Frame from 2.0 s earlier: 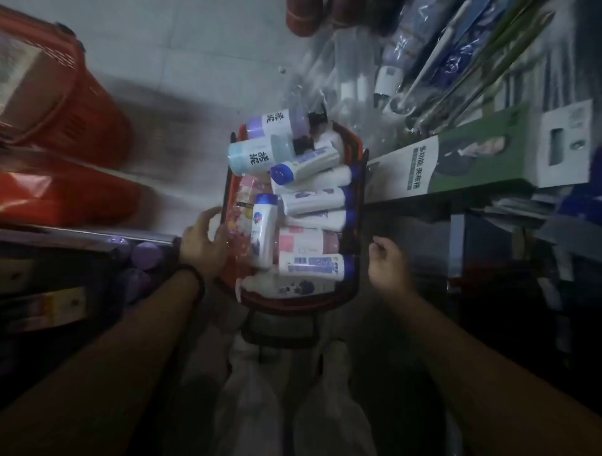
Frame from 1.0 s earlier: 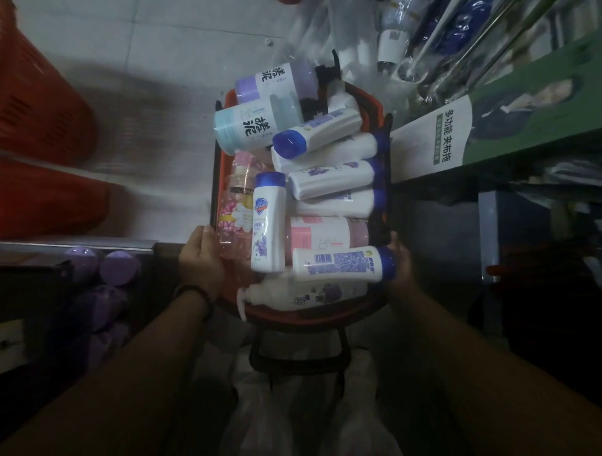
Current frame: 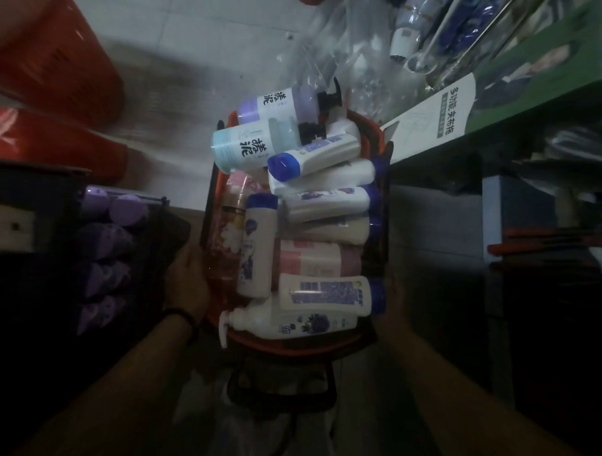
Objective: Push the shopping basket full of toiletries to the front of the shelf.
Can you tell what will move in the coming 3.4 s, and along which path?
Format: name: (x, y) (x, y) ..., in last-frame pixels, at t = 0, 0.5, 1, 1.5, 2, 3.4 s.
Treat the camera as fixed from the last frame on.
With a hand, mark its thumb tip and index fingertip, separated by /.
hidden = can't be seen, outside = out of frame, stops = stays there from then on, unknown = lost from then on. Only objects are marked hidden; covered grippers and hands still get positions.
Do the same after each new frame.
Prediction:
red shopping basket of toiletries: (296, 230) (282, 303) (284, 382) outside outside outside
left hand: (194, 246)/(210, 257) (175, 336)/(196, 340) (165, 413)/(184, 427) outside outside outside
right hand: (375, 283)/(367, 287) (364, 353)/(361, 349) (359, 442)/(362, 431) outside outside outside

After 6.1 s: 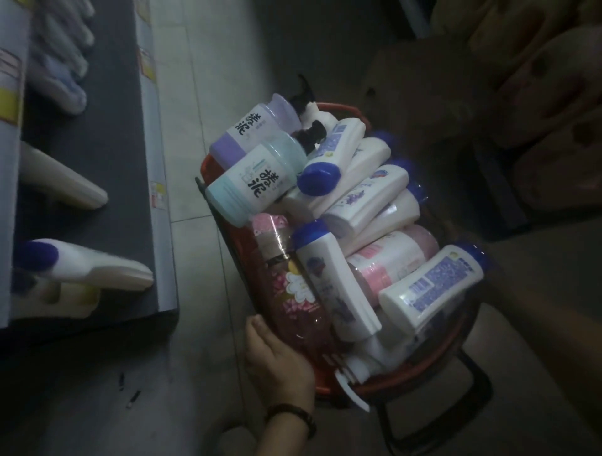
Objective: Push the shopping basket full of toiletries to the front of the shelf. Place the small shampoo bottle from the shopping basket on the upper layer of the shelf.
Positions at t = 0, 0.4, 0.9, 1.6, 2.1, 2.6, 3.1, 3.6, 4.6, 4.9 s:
red shopping basket of toiletries: hidden (307, 185) (282, 128) (230, 64) outside outside outside outside stops

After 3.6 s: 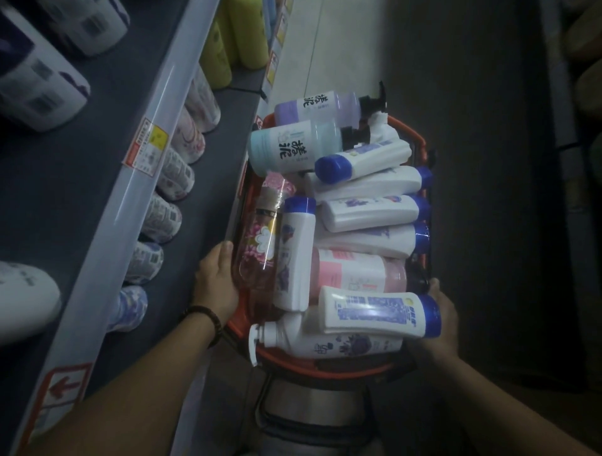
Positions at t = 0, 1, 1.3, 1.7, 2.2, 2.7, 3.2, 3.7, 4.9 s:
left hand: (224, 241)/(239, 261) (203, 355)/(206, 345) (182, 445)/(195, 442) unknown
right hand: (425, 283)/(408, 306) (454, 362)/(458, 361) outside unknown

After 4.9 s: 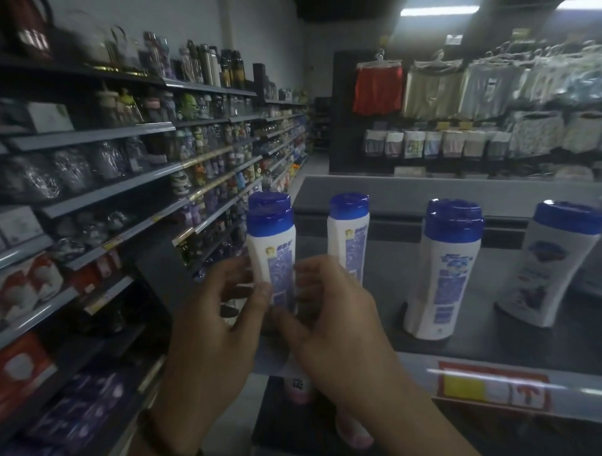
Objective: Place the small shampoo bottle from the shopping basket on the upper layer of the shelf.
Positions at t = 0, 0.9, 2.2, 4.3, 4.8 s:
white blue-capped bottle with silver swirl: (272, 263) (259, 264) (254, 265) stops
left hand: (266, 286)/(262, 259) (244, 293)/(241, 269) (270, 288)/(250, 275) unknown
right hand: (272, 307)/(295, 269) (243, 304)/(272, 258) (319, 276)/(345, 240) unknown

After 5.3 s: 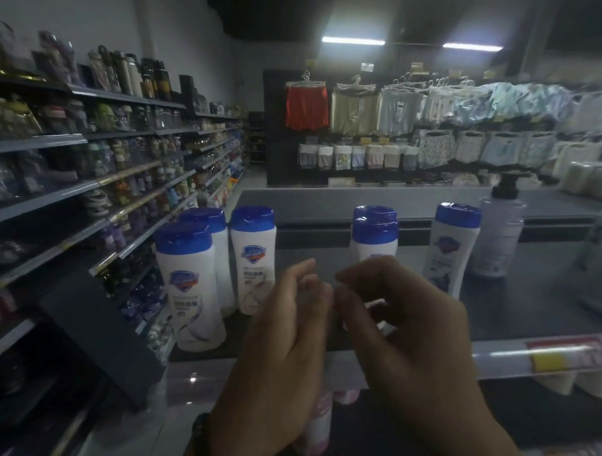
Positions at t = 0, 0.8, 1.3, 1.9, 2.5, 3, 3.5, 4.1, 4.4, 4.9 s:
white blue-capped bottle with lavender print: (375, 254) (380, 273) stops
white blue-capped bottle with lavender print: (451, 252) (451, 252) (451, 252) (451, 252) (451, 252) (451, 252) (450, 252) (435, 256) (423, 255) (411, 256)
left hand: (327, 292)/(324, 253) (373, 315)/(377, 268) (380, 325)/(377, 277) (379, 311)/(373, 270) (381, 309)/(375, 272) (470, 331)/(460, 301) (508, 304)/(461, 233) (526, 313)/(468, 241) (542, 323)/(467, 241) (525, 323)/(453, 244)
right hand: (335, 298)/(337, 294) (364, 304)/(394, 271) (371, 306)/(387, 272) (390, 300)/(391, 268) (392, 299)/(400, 272) (465, 271)/(486, 259) (441, 281)/(456, 259) (435, 279)/(436, 261) (423, 281)/(421, 258) (410, 281)/(407, 258)

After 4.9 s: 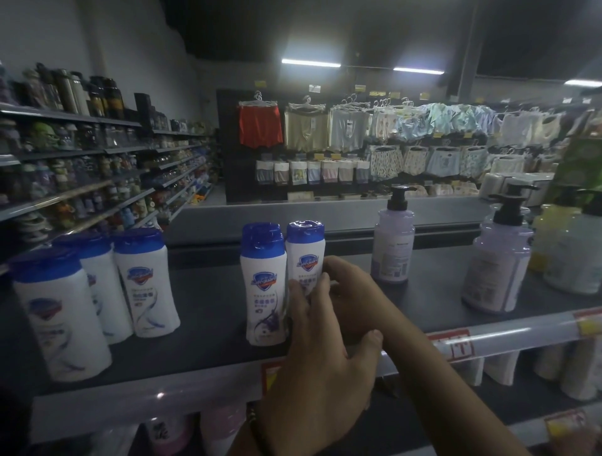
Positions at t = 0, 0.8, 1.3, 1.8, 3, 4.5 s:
purple pump bottle: (392, 241) (392, 241) (392, 241) (393, 242) (380, 248) (372, 252)
left hand: (375, 323)/(320, 256) (360, 326)/(337, 263) (424, 317)/(413, 276) (424, 274)/(397, 232) (405, 263)/(381, 224) (413, 276)/(392, 235)
right hand: (310, 291)/(309, 270) (331, 294)/(329, 267) (410, 302)/(408, 283) (415, 266)/(425, 243) (409, 273)/(397, 243) (408, 276)/(395, 240)

